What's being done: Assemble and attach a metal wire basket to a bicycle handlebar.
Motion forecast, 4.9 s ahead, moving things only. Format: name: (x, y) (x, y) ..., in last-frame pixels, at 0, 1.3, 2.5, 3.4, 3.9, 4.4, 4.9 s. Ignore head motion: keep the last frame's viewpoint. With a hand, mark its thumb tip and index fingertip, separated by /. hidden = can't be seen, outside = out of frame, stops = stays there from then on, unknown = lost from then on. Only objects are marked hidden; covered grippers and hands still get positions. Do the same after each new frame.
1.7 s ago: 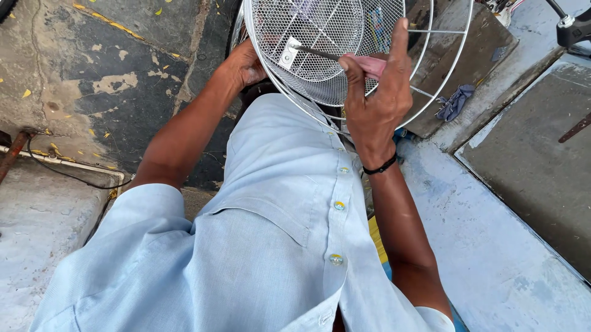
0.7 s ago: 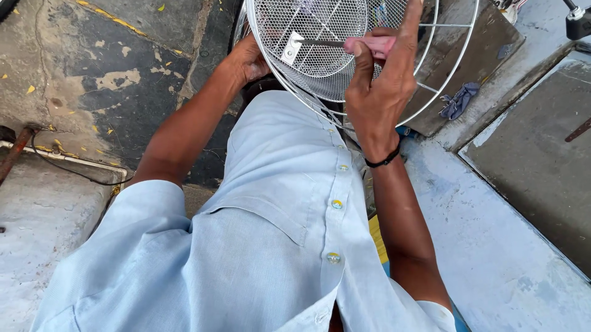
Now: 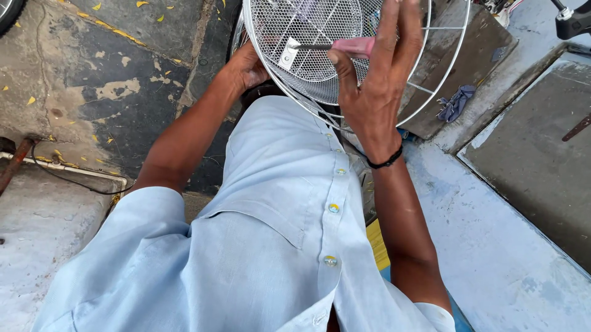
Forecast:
pink-handled screwdriver: (340, 46) (346, 49) (349, 54) hidden hidden hidden (375, 105)
white wire basket: (344, 46) (344, 46) (339, 49) (341, 76) (346, 78) (349, 78) (349, 73)
left hand: (275, 30)/(286, 38) (274, 29)/(285, 37) (273, 30)/(284, 40) (272, 47)/(286, 57) (276, 52)/(287, 65) (276, 49)/(288, 62) (279, 42)/(295, 55)
right hand: (347, 38)/outside (346, 43)/(403, 4) (353, 48)/(389, 20) (304, 113)/(304, 113) (296, 121)/(295, 124) (322, 118)/(319, 116) (394, 136)/(410, 130)

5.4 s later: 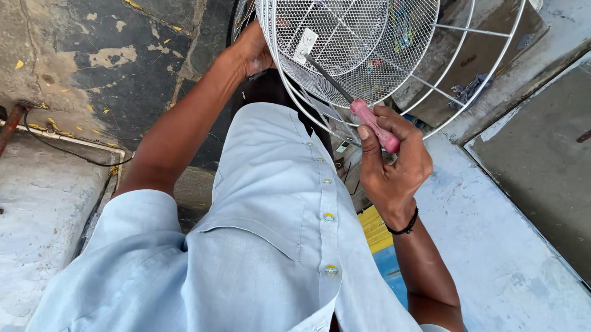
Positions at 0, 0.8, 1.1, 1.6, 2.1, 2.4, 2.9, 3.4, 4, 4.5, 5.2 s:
white wire basket: (369, 50) (371, 53) (371, 53) (373, 51) (377, 53) (379, 53) (382, 54) (370, 50) (377, 55) (374, 58) (378, 60)
left hand: (282, 14)/(298, 28) (285, 14)/(303, 31) (287, 13)/(305, 32) (286, 18)/(303, 30) (286, 15)/(304, 25) (287, 15)/(307, 27) (292, 22)/(309, 32) (291, 46)/(310, 41) (292, 51)/(311, 47) (296, 54)/(313, 49) (298, 60)/(313, 56)
right hand: (362, 126)/(381, 119) (356, 128)/(373, 123) (354, 127)/(369, 122) (356, 134)/(372, 128) (356, 134)/(372, 129) (357, 137)/(372, 131) (360, 138)/(378, 133) (360, 119)/(363, 110) (360, 127)/(364, 112) (376, 112)/(383, 93) (377, 116)/(388, 98)

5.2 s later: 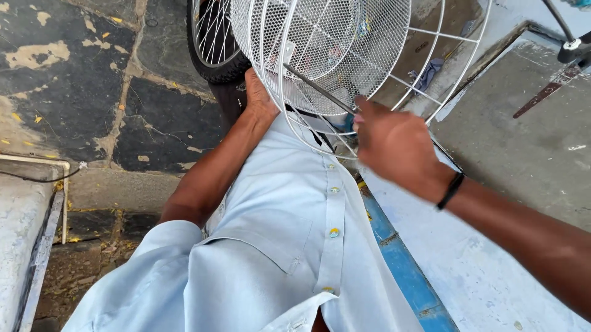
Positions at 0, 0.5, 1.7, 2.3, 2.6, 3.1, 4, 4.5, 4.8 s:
pink-handled screwdriver: (344, 107) (344, 105) (338, 107) (334, 112) (334, 113) (338, 112) (341, 113) (337, 108) (339, 108)
left hand: (266, 58)/(281, 54) (263, 54)/(279, 54) (255, 52)/(273, 45) (254, 53)/(275, 49) (261, 55)/(278, 45) (255, 56)/(275, 48) (262, 58)/(283, 53) stops
right hand: (362, 123)/(370, 105) (353, 116)/(359, 126) (361, 131)/(369, 119) (353, 127)/(359, 137) (353, 134)/(364, 137) (355, 132)/(363, 133) (356, 133)/(366, 135) (359, 126)/(360, 123) (361, 131)/(359, 122)

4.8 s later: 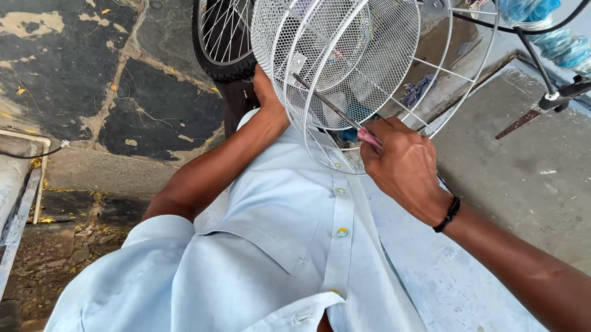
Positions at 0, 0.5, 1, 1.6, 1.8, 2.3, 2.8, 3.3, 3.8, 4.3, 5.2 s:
right hand: (368, 142)/(366, 133) (378, 140)/(374, 118) (383, 147)/(374, 121) (377, 144)/(372, 122) (378, 145)/(373, 122) (381, 145)/(373, 121) (373, 142)/(372, 128) (366, 138)/(373, 135) (365, 148)/(366, 151) (375, 146)/(371, 127) (377, 149)/(368, 126)

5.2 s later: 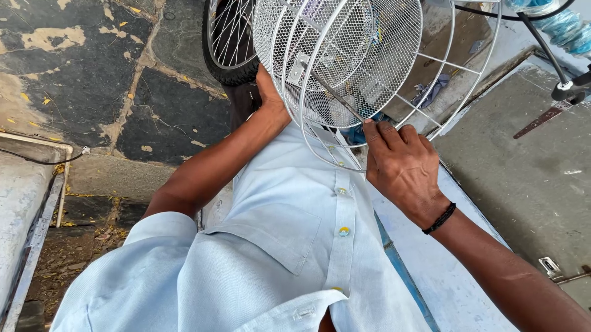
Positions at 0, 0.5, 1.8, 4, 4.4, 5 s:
pink-handled screwdriver: (350, 109) (351, 109) (365, 100) (331, 18) outside outside
white wire basket: (362, 63) (363, 63) (372, 54) outside outside hidden
right hand: (377, 146)/(368, 121) (377, 145)/(368, 122) (370, 125)/(380, 114) outside outside outside

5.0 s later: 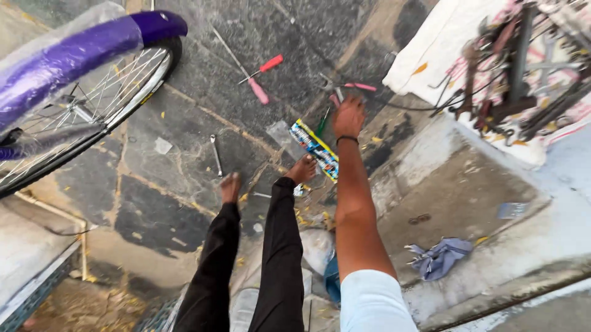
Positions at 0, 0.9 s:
pink-handled pliers: (344, 89) (542, 81)
left hand: (258, 125)/(257, 118) (298, 152)/(297, 148)
right hand: (337, 106)/(350, 97) (487, 109)/(493, 107)

